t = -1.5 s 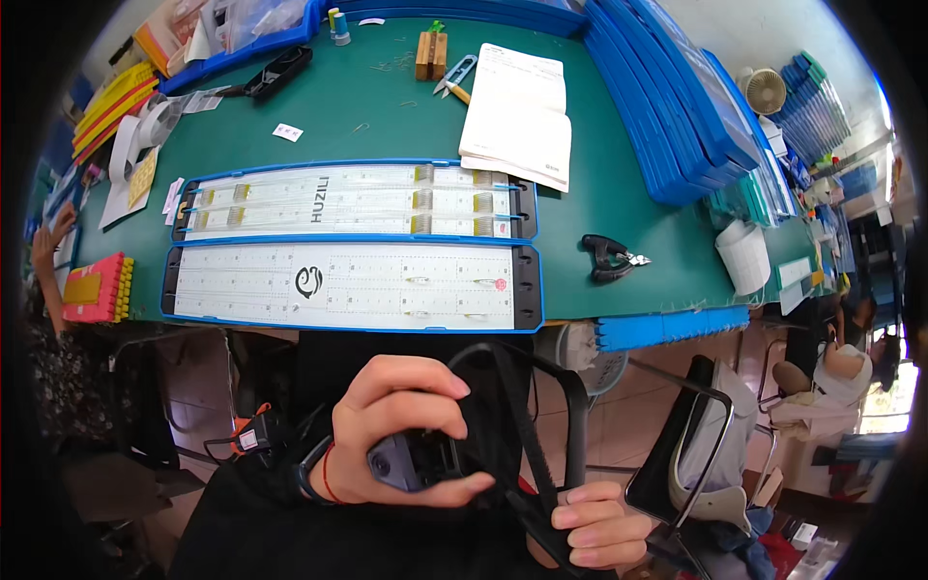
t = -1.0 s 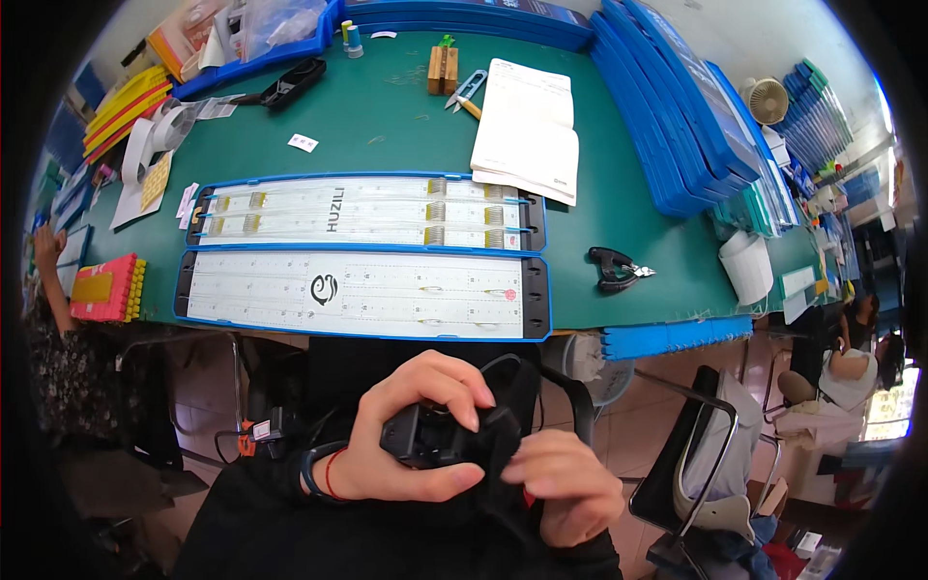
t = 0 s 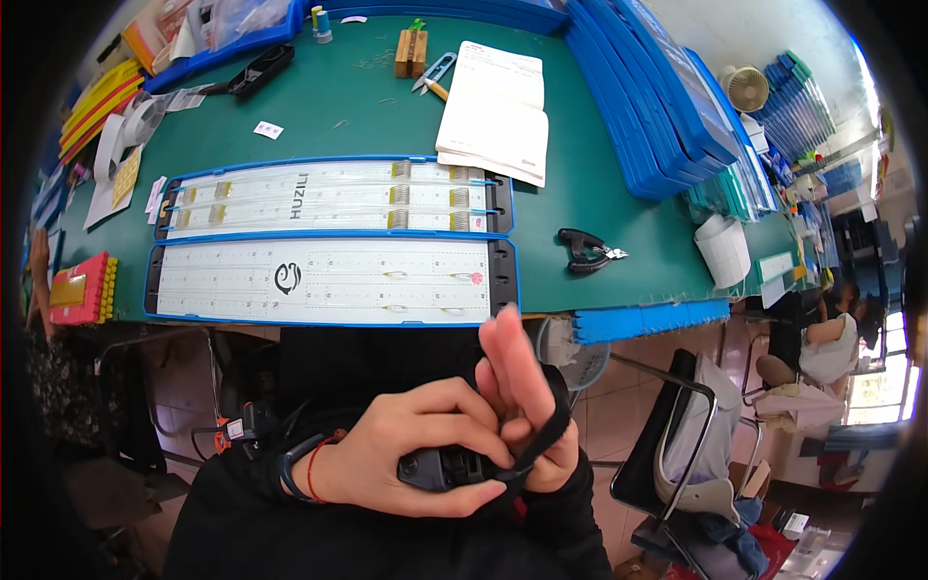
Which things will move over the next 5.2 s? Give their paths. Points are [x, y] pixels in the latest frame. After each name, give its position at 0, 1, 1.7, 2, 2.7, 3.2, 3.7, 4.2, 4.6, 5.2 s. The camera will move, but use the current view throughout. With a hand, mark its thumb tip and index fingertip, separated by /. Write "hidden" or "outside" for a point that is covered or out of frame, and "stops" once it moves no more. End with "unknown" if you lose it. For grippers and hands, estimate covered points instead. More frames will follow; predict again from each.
left hand: [493, 486]/[504, 460] [551, 470]/[562, 432] [492, 469]/[507, 452] [524, 444]/[540, 387] [464, 482]/[452, 436] [396, 428]/[394, 424] [430, 499]/[476, 491] [490, 421]/[497, 421] [471, 452]/[515, 433] [503, 386]/[484, 381]
right hand: [503, 428]/[489, 336] [421, 217]/[402, 190] [295, 282]/[288, 283] [340, 293]/[341, 286] [332, 414]/[327, 393] [326, 424]/[323, 402] [331, 426]/[327, 407] [344, 400]/[336, 393] [334, 358]/[326, 362] [328, 393]/[331, 384]

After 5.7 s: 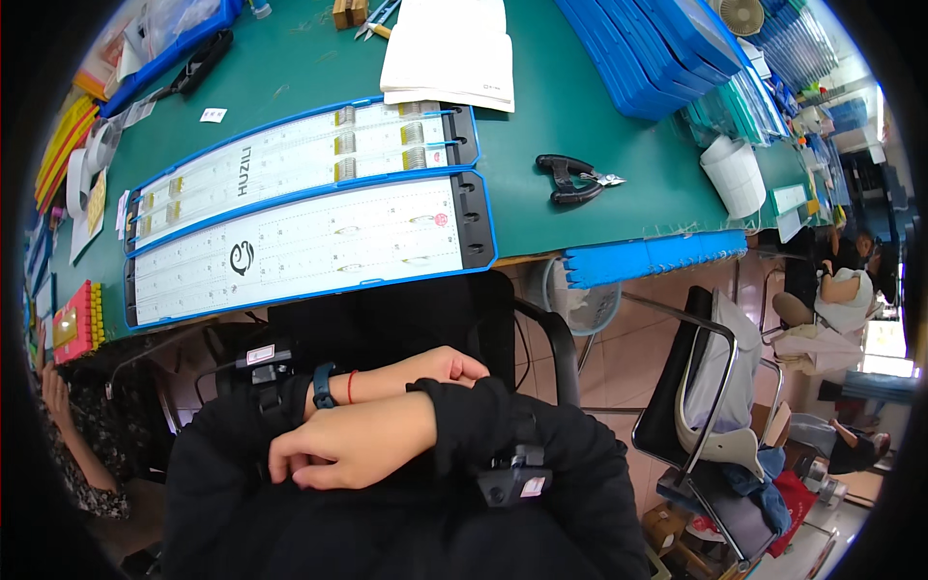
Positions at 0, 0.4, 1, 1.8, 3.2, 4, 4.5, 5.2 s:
left hand: [491, 397]/[487, 410] [489, 459]/[521, 403] [548, 402]/[548, 367] unknown
right hand: [305, 484]/[289, 482] [444, 178]/[459, 120] [303, 345]/[304, 344] unknown

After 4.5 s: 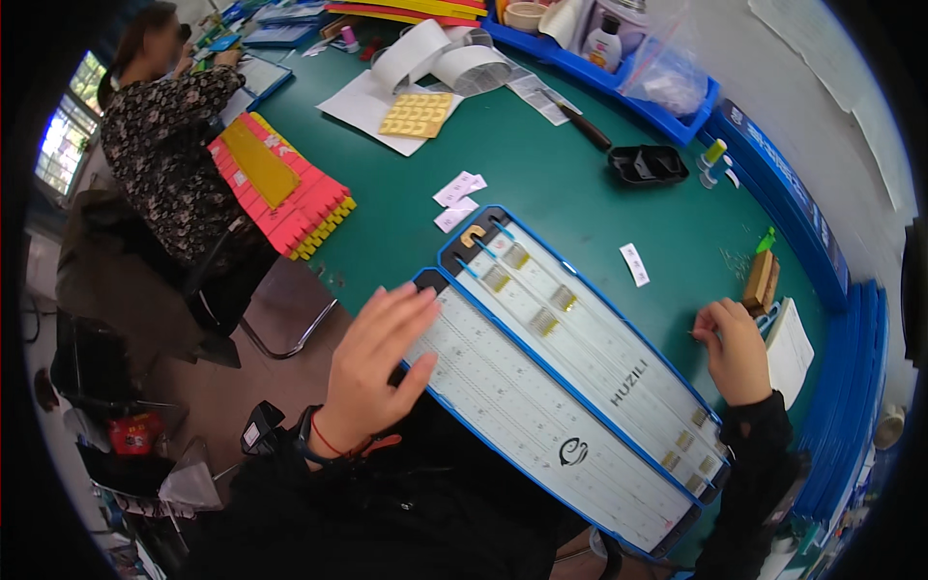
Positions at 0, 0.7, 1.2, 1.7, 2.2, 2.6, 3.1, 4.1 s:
left hand: [430, 359]/[434, 307] [430, 353]/[439, 301] [422, 349]/[434, 301] [432, 356]/[450, 311] [568, 500]/[604, 468] [570, 505]/[607, 476] [595, 526]/[632, 492] [592, 528]/[618, 483]
right hand: [699, 334]/[702, 330] [738, 359]/[744, 353] [723, 354]/[726, 341] [744, 408]/[746, 400] [656, 500]/[661, 496] [613, 503]/[631, 500] [657, 512]/[669, 504] [687, 554]/[731, 515]

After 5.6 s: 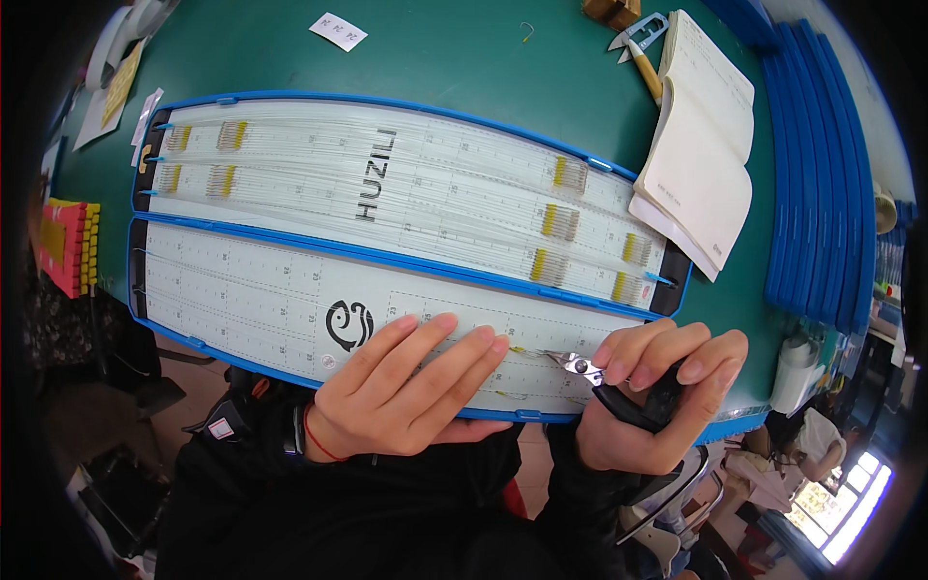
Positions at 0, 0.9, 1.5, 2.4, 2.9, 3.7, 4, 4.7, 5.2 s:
black-handled pliers: [624, 389] [618, 385] hidden hidden [655, 405] [692, 389] [689, 400] stops
left hand: [502, 418]/[489, 343] [504, 421]/[482, 383] [499, 416]/[449, 394] [493, 439]/[445, 394] [535, 440]/[557, 361] [547, 430]/[556, 348] [538, 433]/[547, 355] stops
right hand: [745, 365]/[691, 363] [739, 365]/[687, 369] [626, 129]/[625, 95] [658, 337]/[669, 338] [624, 364]/[632, 354] [775, 372]/[732, 378] [772, 386]/[734, 393] stops

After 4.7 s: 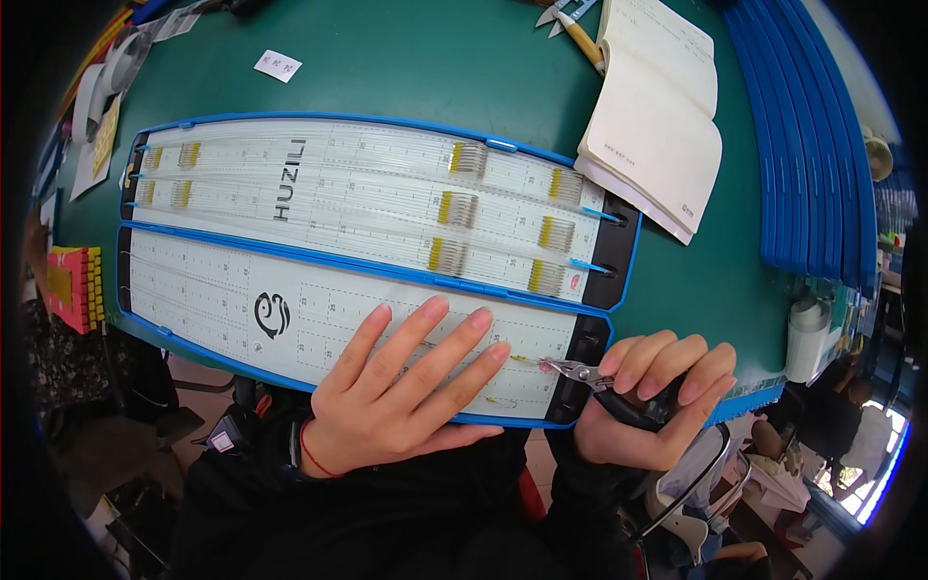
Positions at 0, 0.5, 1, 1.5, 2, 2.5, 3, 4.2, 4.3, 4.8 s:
black-handled pliers: [621, 391] [620, 391] [619, 389] [618, 388] [625, 387] [577, 378] [555, 380] [548, 380] stops
left hand: [497, 426]/[494, 353] [497, 427]/[494, 351] [490, 425]/[486, 374] [490, 420]/[478, 386] [454, 437]/[448, 412] [434, 401]/[397, 405] [449, 407]/[395, 391] stops
right hand: [738, 375]/[687, 387] [736, 372]/[687, 386] [735, 367]/[683, 384] [733, 367]/[683, 383] [738, 377]/[698, 379] [634, 436]/[679, 374] [681, 358]/[639, 349] [654, 357]/[635, 352] stops

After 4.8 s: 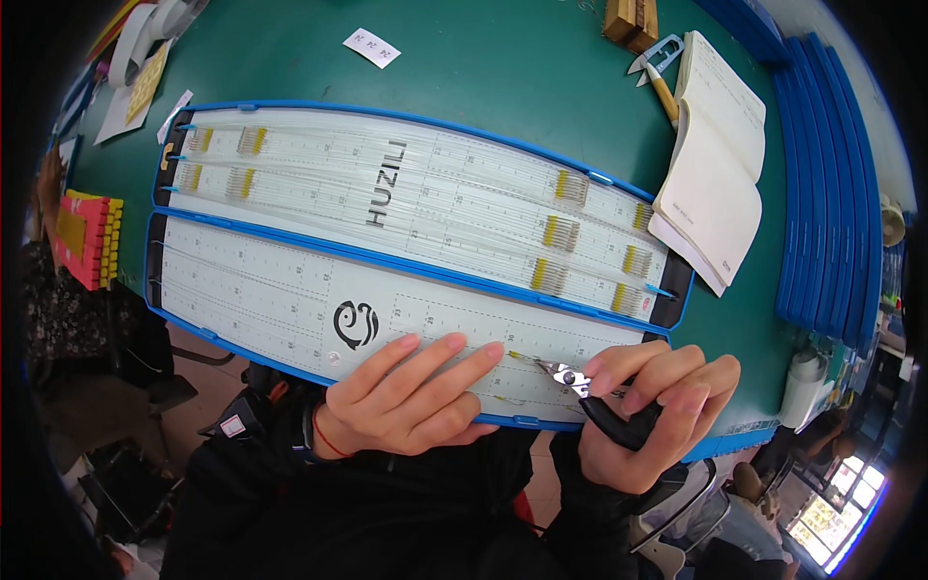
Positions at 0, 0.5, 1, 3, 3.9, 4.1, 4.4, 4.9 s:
right hand: [705, 391]/[680, 386] [706, 399]/[682, 391] [719, 404]/[689, 394] [711, 393]/[682, 386] [715, 399]/[685, 386] [706, 396]/[680, 389] [710, 397]/[684, 394] [709, 389]/[683, 384]

